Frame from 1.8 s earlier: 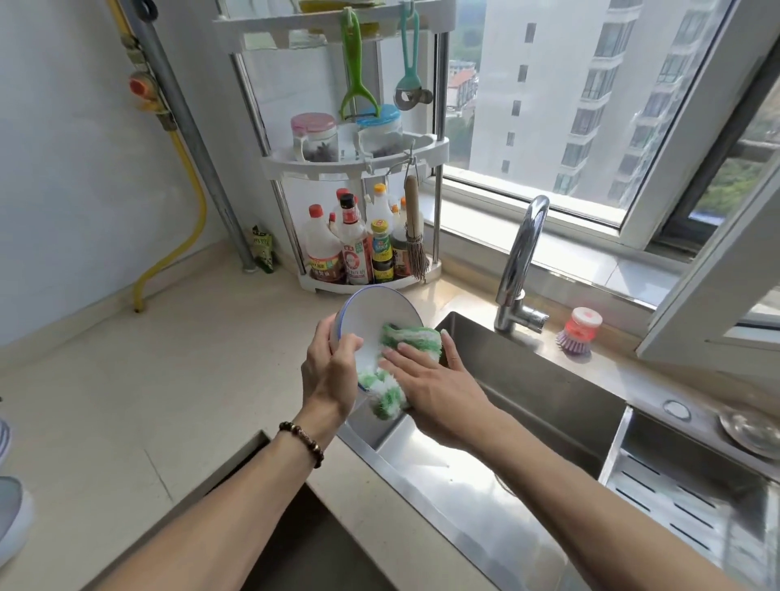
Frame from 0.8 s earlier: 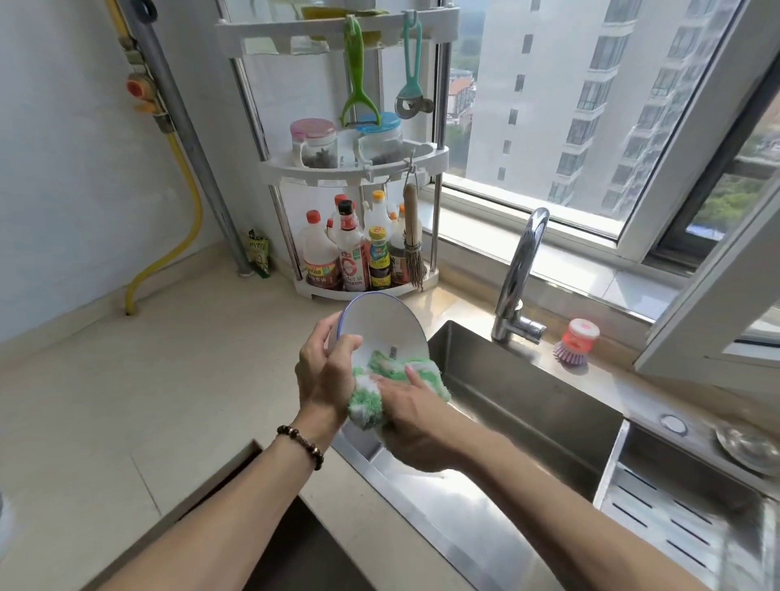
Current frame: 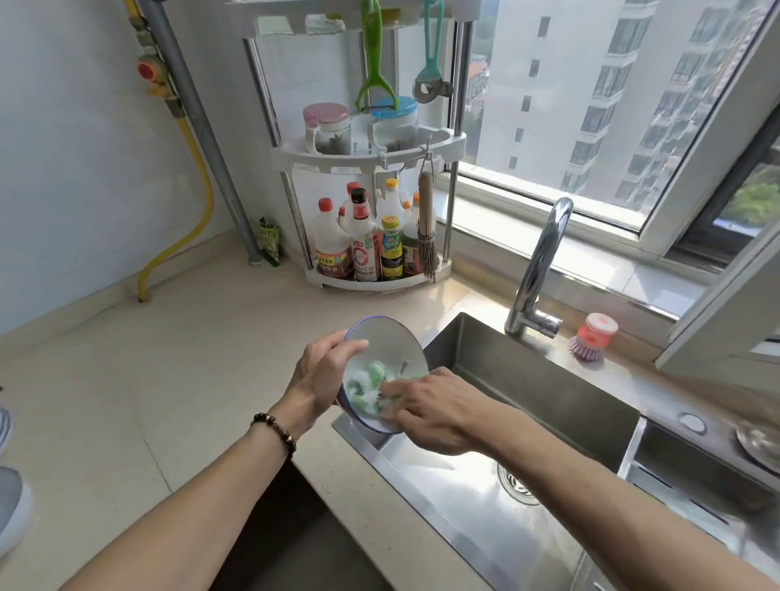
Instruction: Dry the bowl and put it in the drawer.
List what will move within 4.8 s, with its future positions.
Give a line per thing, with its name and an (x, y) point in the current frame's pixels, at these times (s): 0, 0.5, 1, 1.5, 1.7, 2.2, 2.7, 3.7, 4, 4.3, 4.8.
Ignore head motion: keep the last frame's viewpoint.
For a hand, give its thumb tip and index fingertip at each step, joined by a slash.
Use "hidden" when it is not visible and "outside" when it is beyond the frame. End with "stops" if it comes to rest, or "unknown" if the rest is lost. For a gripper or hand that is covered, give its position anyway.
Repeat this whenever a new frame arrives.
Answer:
white bowl with blue rim and red flowers: (384, 369) (402, 361) (443, 349) (403, 381) (406, 394) (411, 376) (407, 366) (398, 349) (404, 353) (401, 348) (406, 355)
green and white striped cloth: (372, 389) (388, 393) (468, 374) (472, 340) (425, 344) (418, 333) (415, 314) (451, 373) (440, 361) (435, 366) (448, 347)
left hand: (369, 338)/(367, 355) (387, 321)/(382, 339) (404, 425)/(421, 377) (427, 402)/(412, 394) (443, 397)/(438, 377) (439, 397)/(430, 395) (419, 395)/(405, 395) (422, 341)/(399, 332) (429, 352)/(410, 341) (423, 349)/(402, 337) (433, 373)/(420, 344)
right hand: (395, 405)/(409, 426) (380, 444)/(371, 380) (465, 411)/(445, 397) (470, 359)/(475, 330) (432, 340)/(420, 312) (433, 325)/(410, 315) (423, 294)/(400, 319) (447, 301)/(420, 325) (443, 302)/(418, 304) (443, 295)/(416, 303) (427, 282)/(426, 315)

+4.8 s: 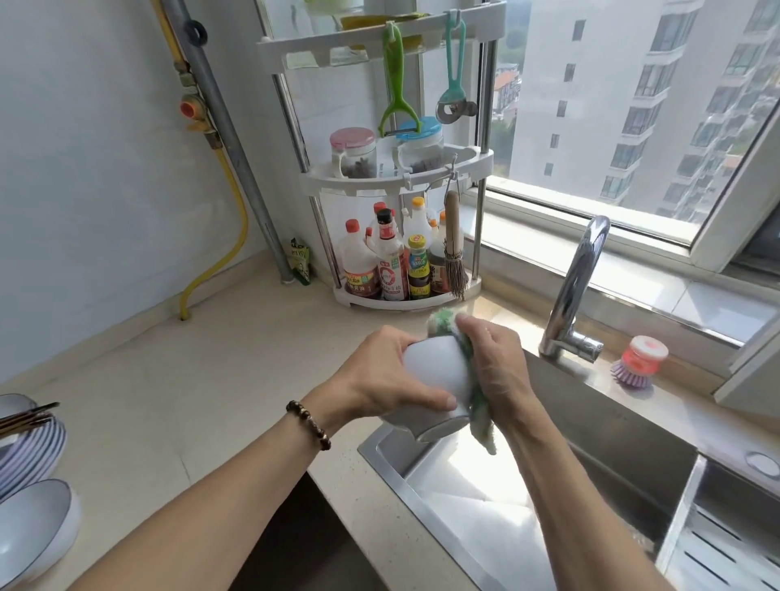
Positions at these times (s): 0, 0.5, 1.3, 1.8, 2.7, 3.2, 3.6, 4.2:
white bowl with blue rim and red flowers: (428, 385) (422, 362) (431, 373) (433, 368) (435, 383) (426, 365) (421, 371) (425, 384)
green and white striped cloth: (472, 378) (451, 399) (491, 410) (470, 397) (499, 416) (461, 416) (456, 422) (465, 434)
left hand: (456, 406)/(442, 374) (453, 392)/(434, 359) (435, 407)/(438, 362) (454, 392)/(442, 366) (460, 417)/(451, 377) (457, 394)/(442, 364) (449, 407)/(441, 378) (452, 400)/(450, 378)
right hand: (449, 310)/(449, 343) (448, 320)/(444, 292) (464, 311)/(448, 340) (468, 308)/(441, 309) (462, 310)/(453, 339) (452, 313)/(426, 306) (437, 322)/(421, 327) (428, 320)/(410, 321)

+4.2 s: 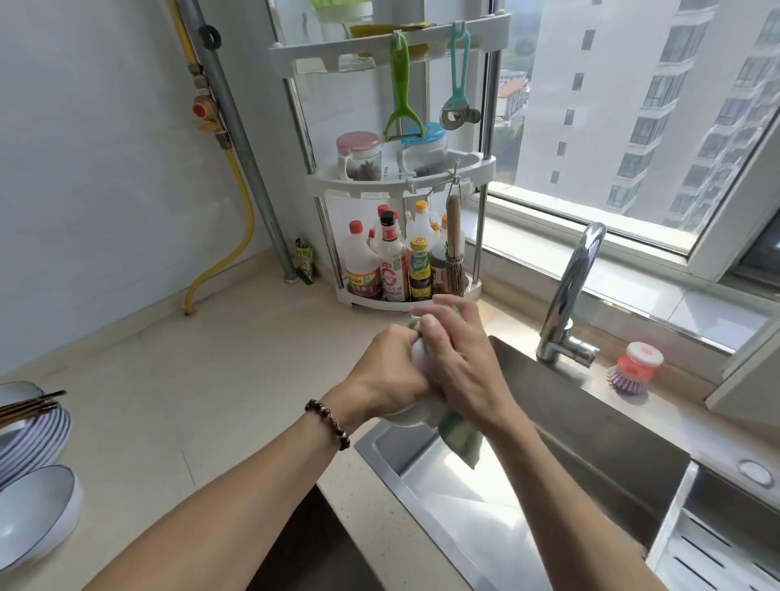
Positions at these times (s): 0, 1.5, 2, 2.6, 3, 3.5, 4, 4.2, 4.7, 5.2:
white bowl with blue rim and red flowers: (420, 380) (362, 347) (348, 369) (198, 453) outside outside outside outside outside outside
green and white striped cloth: (458, 429) (386, 378) (390, 392) (257, 468) outside outside outside outside outside outside
left hand: (446, 396)/(444, 375) (402, 346)/(387, 344) (376, 345)/(354, 348) (242, 449)/(218, 437) outside outside outside outside outside outside
right hand: (425, 318)/(408, 319) (401, 339)/(389, 310) (396, 324)/(386, 310) (259, 395)/(231, 390) outside outside outside outside outside outside

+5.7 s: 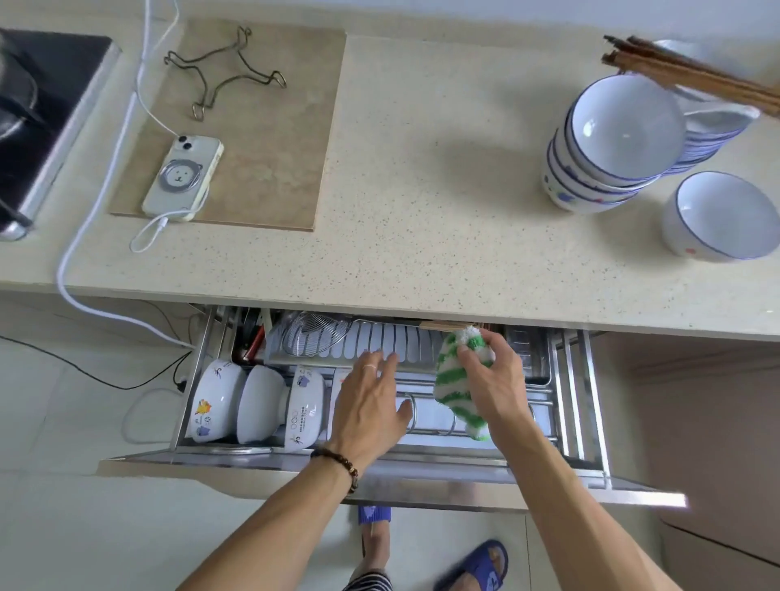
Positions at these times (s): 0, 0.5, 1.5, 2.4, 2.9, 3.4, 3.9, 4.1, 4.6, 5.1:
green and white striped cloth: (458, 380) (699, 329) outside outside outside outside outside outside outside outside
white bowl with blue rim and red flowers: (721, 218) (721, 218) outside outside outside outside outside outside outside outside
left hand: (412, 394)/(393, 347) (612, 316)/(601, 255) outside outside outside outside outside outside outside outside
right hand: (464, 341)/(467, 334) (721, 264)/(723, 276) outside outside outside outside outside outside outside outside

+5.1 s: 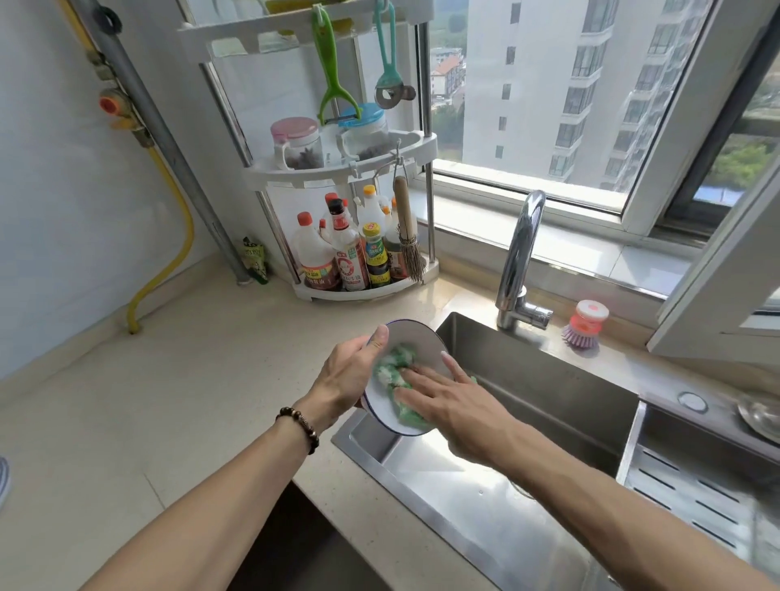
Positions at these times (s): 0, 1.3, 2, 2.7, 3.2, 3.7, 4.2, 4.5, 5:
green and white striped cloth: (400, 381) (389, 382) (380, 383) (357, 371) (379, 383) (369, 385) (369, 366) (373, 366) (366, 361)
white bowl with blue rim and red flowers: (407, 377) (395, 371) (381, 376) (377, 350) (376, 378) (376, 379) (376, 346) (378, 367) (380, 364)
left hand: (386, 316)/(397, 350) (374, 346)/(373, 349) (361, 348)/(366, 351) (354, 339)/(351, 329) (359, 347)/(367, 356) (356, 354)/(356, 363) (359, 353)/(360, 341) (354, 346)/(361, 339) (359, 340)/(363, 343)
right hand: (442, 408)/(390, 375) (428, 409)/(375, 380) (390, 472)/(382, 404) (372, 412)/(352, 402) (400, 447)/(375, 402) (383, 465)/(368, 424) (385, 414)/(368, 407) (402, 414)/(364, 366) (377, 452)/(351, 376)

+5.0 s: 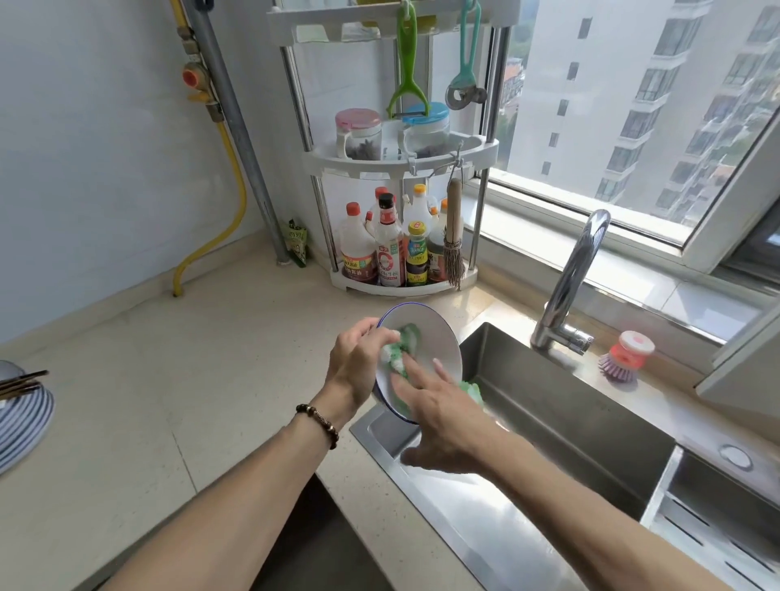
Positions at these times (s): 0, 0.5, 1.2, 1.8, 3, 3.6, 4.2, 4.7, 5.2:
green and white striped cloth: (401, 356) (386, 371) (402, 353) (383, 361) (371, 361) (364, 390) (373, 388) (434, 390) (463, 373)
white bowl with blue rim and red flowers: (417, 361) (417, 372) (414, 352) (411, 361) (397, 363) (382, 377) (400, 374) (435, 366) (427, 393)
left hand: (400, 334)/(402, 338) (402, 338)/(397, 351) (392, 324)/(398, 330) (388, 333)/(385, 345) (378, 337)/(367, 347) (369, 350)/(378, 353) (383, 352)/(389, 356) (387, 417)/(390, 407) (449, 406)/(443, 404)
right hand: (400, 447)/(384, 368) (402, 442)/(374, 397) (426, 417)/(399, 355) (400, 446)/(373, 384) (359, 480)/(352, 382) (394, 491)/(372, 417) (404, 436)/(386, 424) (461, 410)/(448, 414) (458, 366)/(456, 335)

